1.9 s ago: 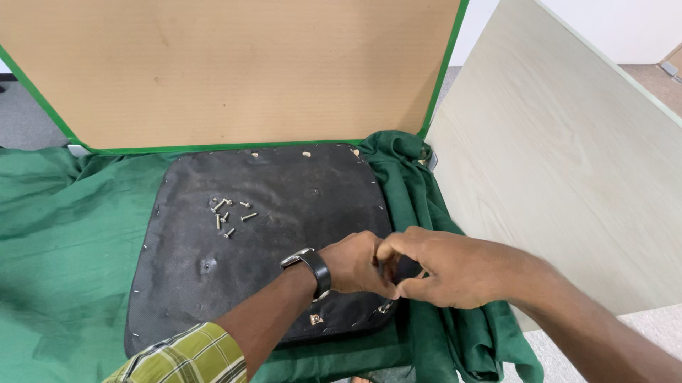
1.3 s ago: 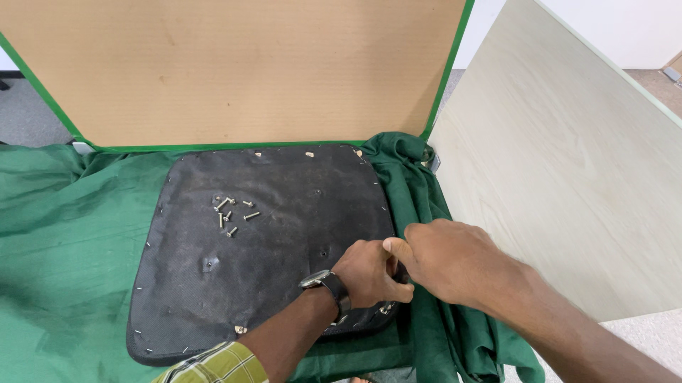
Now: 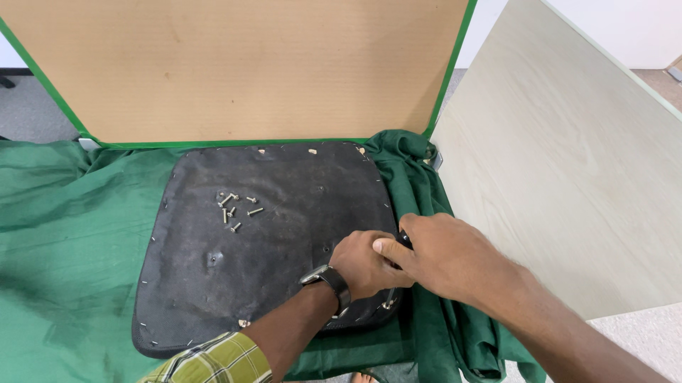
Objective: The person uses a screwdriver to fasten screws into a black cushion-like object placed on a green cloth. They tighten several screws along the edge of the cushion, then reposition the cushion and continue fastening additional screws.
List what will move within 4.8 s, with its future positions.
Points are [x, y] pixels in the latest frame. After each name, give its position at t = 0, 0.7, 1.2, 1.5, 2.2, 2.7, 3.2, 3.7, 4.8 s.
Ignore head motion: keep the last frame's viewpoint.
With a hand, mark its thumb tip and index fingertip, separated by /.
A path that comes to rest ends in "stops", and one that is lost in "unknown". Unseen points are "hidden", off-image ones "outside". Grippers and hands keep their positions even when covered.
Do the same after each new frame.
left hand: [415, 276]/[397, 264] [394, 288]/[388, 276] [408, 281]/[392, 264] [414, 294]/[397, 267] [380, 309]/[382, 308] [385, 311]/[389, 299] [382, 309]/[388, 303] [386, 309]/[386, 304] [386, 306]/[385, 307]
right hand: [379, 246]/[418, 255] [403, 274]/[380, 247] [390, 240]/[438, 264] [392, 250]/[413, 262] [405, 237]/[418, 248] [393, 236]/[421, 246] [390, 241]/[423, 257] [391, 249]/[420, 252] [398, 238]/[420, 235]

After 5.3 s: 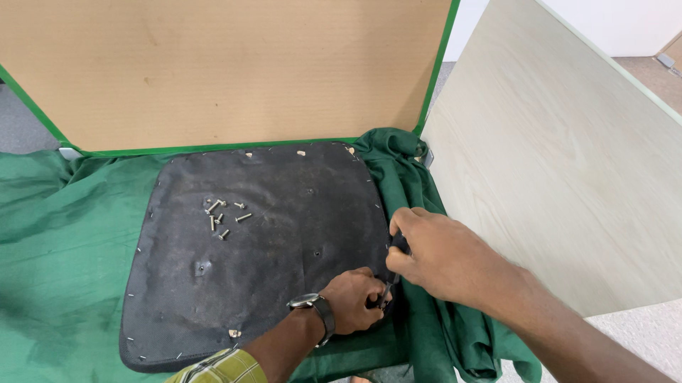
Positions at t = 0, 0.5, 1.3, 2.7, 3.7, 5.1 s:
black-handled screwdriver: [394, 268] [406, 285] [398, 266] stops
right hand: [393, 256]/[405, 239] [386, 234]/[421, 253] [373, 276]/[379, 245] [397, 245]/[426, 241] [403, 243]/[431, 246] [405, 260]/[414, 229]

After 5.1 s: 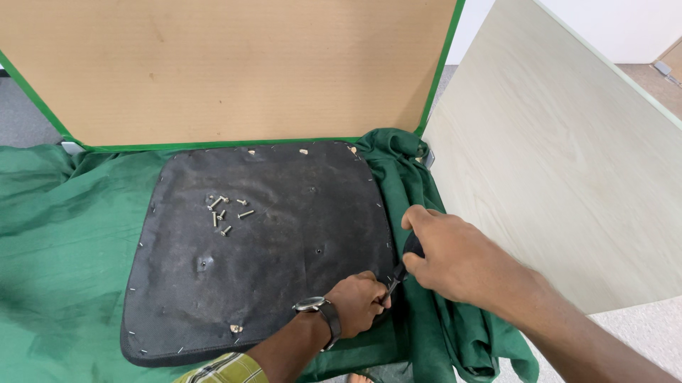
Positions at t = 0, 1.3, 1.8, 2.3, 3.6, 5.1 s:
left hand: [380, 308]/[383, 310] [385, 310]/[379, 308] [386, 316]/[380, 305] [387, 312]/[377, 309] [392, 315]/[377, 309] [385, 312]/[368, 309]
right hand: [409, 260]/[418, 229] [401, 252]/[418, 245] [404, 239]/[412, 245] [394, 256]/[408, 244] [403, 271]/[395, 247] [405, 256]/[414, 243]

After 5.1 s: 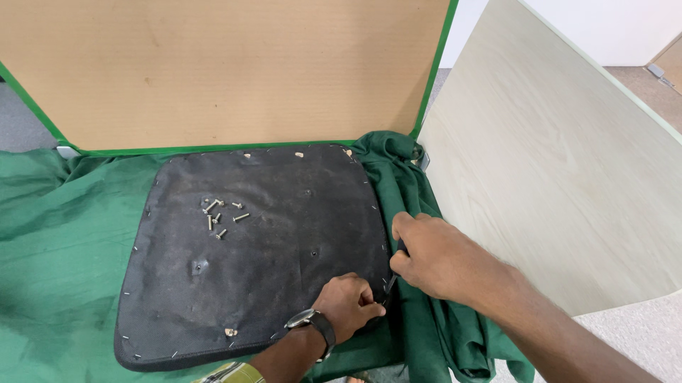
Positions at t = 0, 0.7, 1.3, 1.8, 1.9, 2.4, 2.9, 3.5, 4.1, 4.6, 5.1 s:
left hand: [381, 313]/[365, 310] [380, 314]/[371, 306] [383, 314]/[365, 309] [388, 323]/[368, 309] [388, 324]/[367, 310] [381, 319]/[373, 307] [381, 313]/[376, 307] [380, 308]/[377, 307] stops
right hand: [400, 256]/[409, 244] [388, 260]/[413, 255] [400, 257]/[378, 235] [388, 279]/[407, 268] [387, 274]/[401, 259] [391, 272]/[410, 266] [388, 270]/[407, 257] [381, 263]/[401, 252] [384, 259]/[422, 270] [375, 263]/[386, 246] [395, 257]/[400, 237]

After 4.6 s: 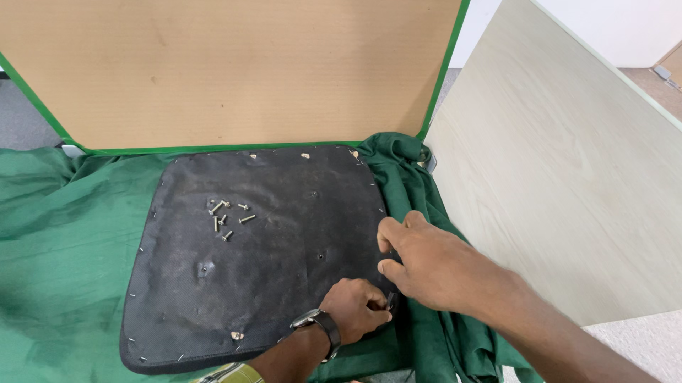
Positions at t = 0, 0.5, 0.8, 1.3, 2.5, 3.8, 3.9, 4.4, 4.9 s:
black-handled screwdriver: [397, 285] [400, 274] [403, 279] [403, 283] [400, 285] [402, 276] [404, 282] [400, 268] [399, 276]
right hand: [381, 269]/[392, 251] [401, 264]/[407, 242] [395, 262]/[438, 268] [394, 257]/[428, 269] [389, 258]/[437, 280] [394, 251]/[446, 276] [401, 249]/[431, 267] [428, 270]/[407, 258] [389, 257]/[436, 268]

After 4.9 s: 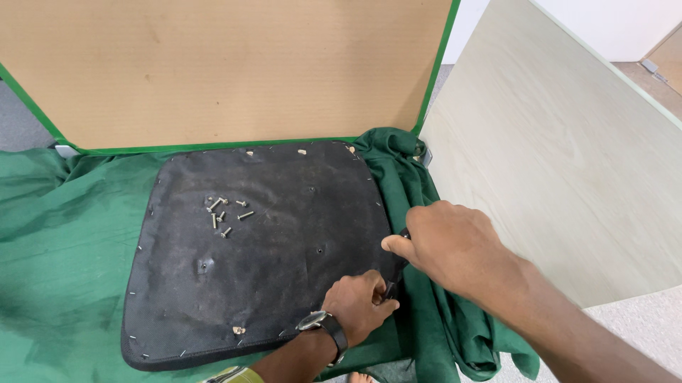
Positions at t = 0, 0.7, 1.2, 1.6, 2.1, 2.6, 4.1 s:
left hand: [395, 307]/[380, 296] [384, 297]/[386, 297] [401, 294]/[380, 269] [402, 284]/[386, 278] [415, 288]/[395, 256] [400, 276]/[395, 261] [407, 291]/[390, 272]
right hand: [386, 248]/[433, 257] [404, 260]/[383, 239] [378, 254]/[436, 256] [392, 240]/[422, 250] [404, 256]/[423, 254] [374, 252]/[386, 238] [385, 254]/[439, 274]

